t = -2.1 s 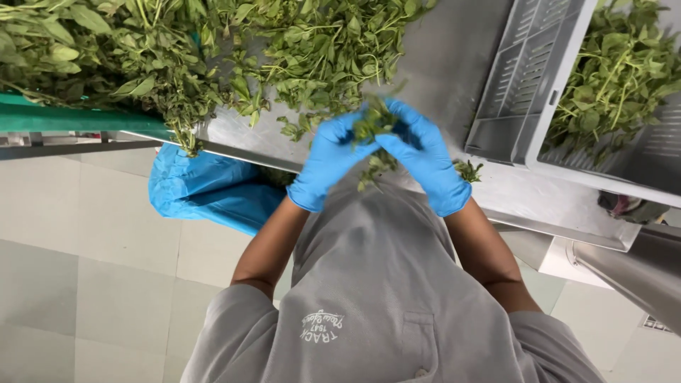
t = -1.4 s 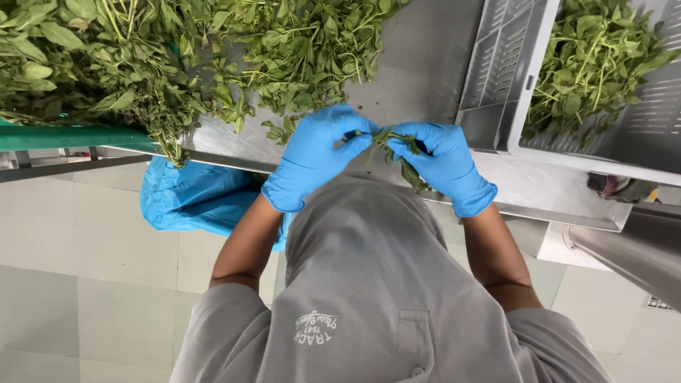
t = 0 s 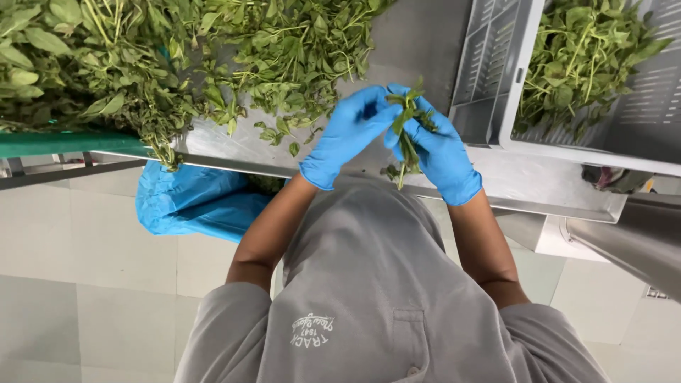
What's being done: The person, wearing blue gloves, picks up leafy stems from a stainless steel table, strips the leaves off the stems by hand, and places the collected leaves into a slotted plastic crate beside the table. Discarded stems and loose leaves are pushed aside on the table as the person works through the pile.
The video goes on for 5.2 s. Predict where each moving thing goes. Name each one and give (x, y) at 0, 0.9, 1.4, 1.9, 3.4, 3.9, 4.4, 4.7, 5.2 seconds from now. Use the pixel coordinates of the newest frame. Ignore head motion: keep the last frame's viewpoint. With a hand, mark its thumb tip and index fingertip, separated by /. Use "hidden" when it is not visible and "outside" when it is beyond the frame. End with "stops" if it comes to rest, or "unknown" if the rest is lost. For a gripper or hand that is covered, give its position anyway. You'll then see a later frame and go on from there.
leafy green stem: (408, 122) (431, 152) (446, 117) (425, 115) (470, 121) (542, 95) hidden hidden hidden
left hand: (394, 108)/(389, 112) (408, 107)/(410, 102) (412, 112)/(421, 106) (405, 118)/(401, 127) (434, 141)/(442, 132) (422, 182)/(432, 139) (355, 130)/(349, 112) (330, 126)/(326, 112) (293, 130)/(292, 128)
right hand: (407, 122)/(398, 93) (423, 154)/(418, 148) (458, 109)/(459, 95) (418, 131)/(420, 119) (461, 115)/(471, 111) (534, 99)/(554, 92) (644, 104)/(638, 107) (506, 90)/(514, 89) (350, 118)/(351, 112)

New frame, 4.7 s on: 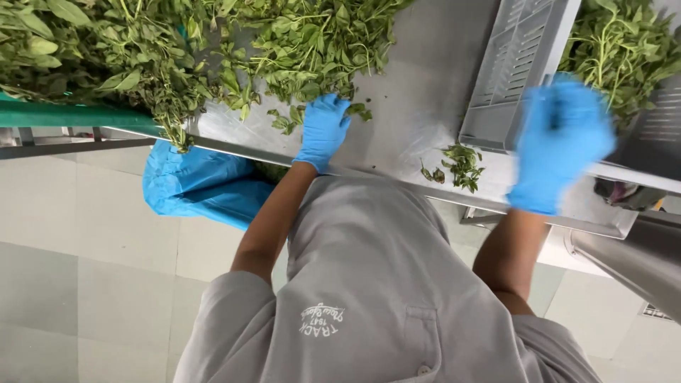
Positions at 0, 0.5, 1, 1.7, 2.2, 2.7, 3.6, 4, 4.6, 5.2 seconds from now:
branched leafy stem with flower tip: hidden hidden hidden hidden hidden hidden hidden hidden (379, 79) (385, 47)
small dark leaf piece: hidden hidden (326, 122) (312, 132) (386, 130) hidden hidden hidden hidden hidden
left hand: (348, 118)/(345, 104) (311, 120)/(311, 118) (270, 112)/(260, 112) (305, 142)/(306, 126) (385, 138)/(382, 135) (316, 99)/(311, 87) (319, 112)/(310, 90) (359, 119)/(359, 106) (354, 101)/(353, 92) (371, 101)/(370, 95)
right hand: (538, 92)/(547, 92) (370, 111)/(371, 105) (633, 116)/(627, 125) (410, 126)/(419, 104) (371, 165)/(377, 133) (635, 79)/(636, 85) (373, 110)/(373, 105) (404, 118)/(404, 113) (443, 53)/(447, 42) (400, 99)/(396, 98)

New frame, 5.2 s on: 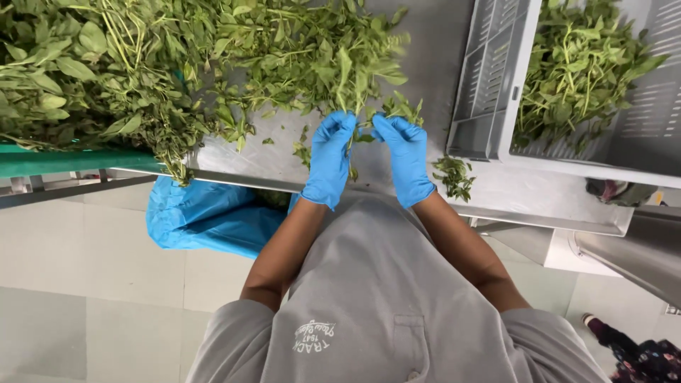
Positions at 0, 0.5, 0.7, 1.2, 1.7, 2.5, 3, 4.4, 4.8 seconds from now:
branched leafy stem with flower tip: (360, 77) (349, 82) (369, 88) (372, 110) (393, 129) (453, 116) (434, 106) (495, 155) (497, 140)
left hand: (352, 126)/(350, 120) (357, 130)/(352, 124) (368, 139)/(363, 132) (375, 149)/(370, 142) (393, 152)/(386, 131) (442, 196)/(445, 166) (403, 133)/(404, 124) (391, 142)/(395, 155) (437, 191)/(442, 153)
right hand: (378, 122)/(374, 121) (422, 119)/(421, 113) (412, 125)/(410, 118) (410, 123)/(412, 114) (398, 153)/(399, 139) (497, 133)/(488, 130) (447, 143)/(447, 128) (487, 166)/(479, 156) (527, 135)/(521, 121)

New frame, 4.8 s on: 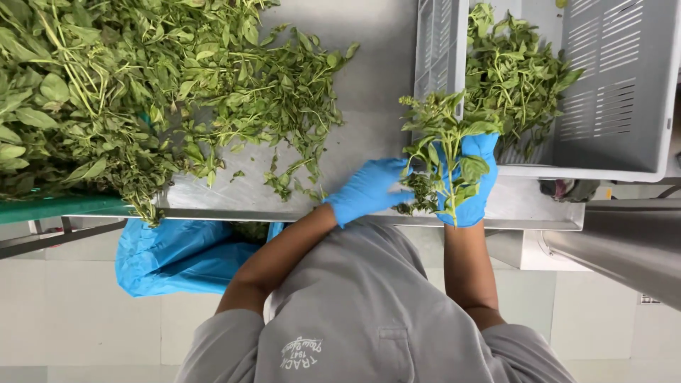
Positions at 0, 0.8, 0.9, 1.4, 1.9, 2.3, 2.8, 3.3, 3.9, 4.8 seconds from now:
branched leafy stem with flower tip: (449, 144) (380, 148) (374, 149) (393, 210) (382, 161) (380, 191) (406, 138) (418, 128) (371, 121) (387, 85)
left hand: (407, 198)/(406, 162) (370, 165)/(365, 154) (361, 166)/(356, 144) (374, 195)/(368, 188) (357, 139)/(368, 133) (366, 183)/(370, 181) (345, 141)/(351, 149) (399, 211)/(407, 173) (349, 134)/(342, 117) (307, 114)/(310, 111)
right hand: (474, 136)/(467, 124) (392, 144)/(390, 134) (391, 146)/(392, 133) (386, 189)/(387, 180) (387, 156)/(390, 143) (380, 181)/(380, 166) (421, 130)/(422, 118) (412, 141)/(431, 109) (386, 114)/(387, 95) (382, 116)/(394, 116)

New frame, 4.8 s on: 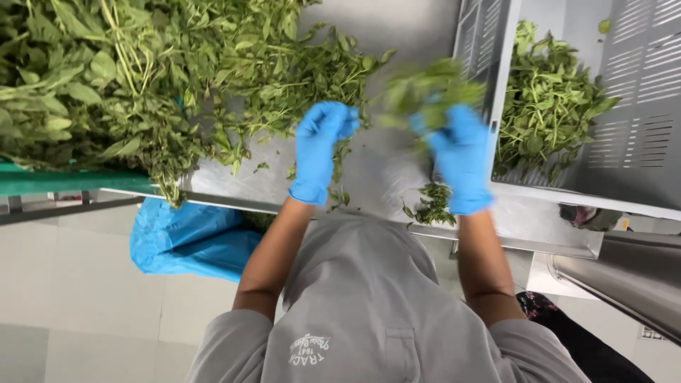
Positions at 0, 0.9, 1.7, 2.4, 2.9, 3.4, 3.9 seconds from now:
small green sprig: (302, 174) (302, 174) (302, 174) (284, 155) (407, 146) hidden hidden
left hand: (342, 114)/(346, 111) (281, 167)/(278, 164) (264, 180)/(262, 178) (283, 177)/(273, 168) (282, 158)/(277, 150) (305, 175)/(295, 159) (296, 171)/(292, 160)
right hand: (419, 124)/(430, 125) (341, 206)/(334, 185) (392, 193)/(383, 186) (314, 154)/(313, 150) (395, 150)/(373, 131) (376, 133)/(379, 124) (354, 139)/(344, 126)

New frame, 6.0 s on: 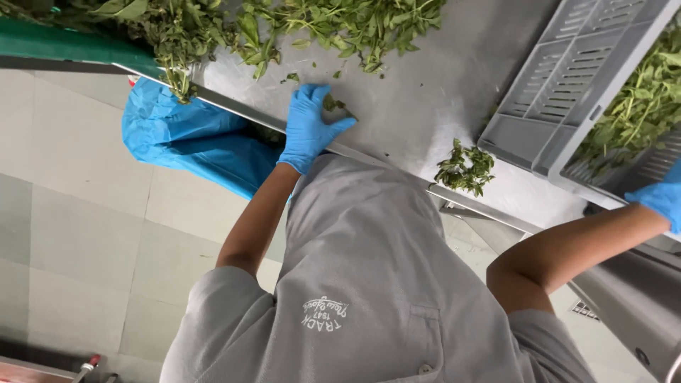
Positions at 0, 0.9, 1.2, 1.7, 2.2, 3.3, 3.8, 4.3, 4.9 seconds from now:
small heap of wilted leaf scraps: (465, 168) (465, 168) (465, 168) (465, 168) (465, 168) (487, 188) (492, 190) (478, 186) (463, 176)
left hand: (345, 115)/(327, 89) (328, 93)/(322, 76) (378, 122)/(379, 95) (329, 104)/(308, 75) (427, 150)/(439, 135) (416, 134)/(421, 123) (439, 145)/(448, 124) (458, 162)/(470, 144) (348, 84)/(342, 66)
right hand: (677, 126)/outside (387, 102)/(379, 82) (401, 91)/(401, 77) (415, 120)/(427, 104) (444, 134)/(459, 119) (512, 170)/(510, 181) (501, 186)/(503, 183) (485, 181)/(494, 180) (428, 3)/outside

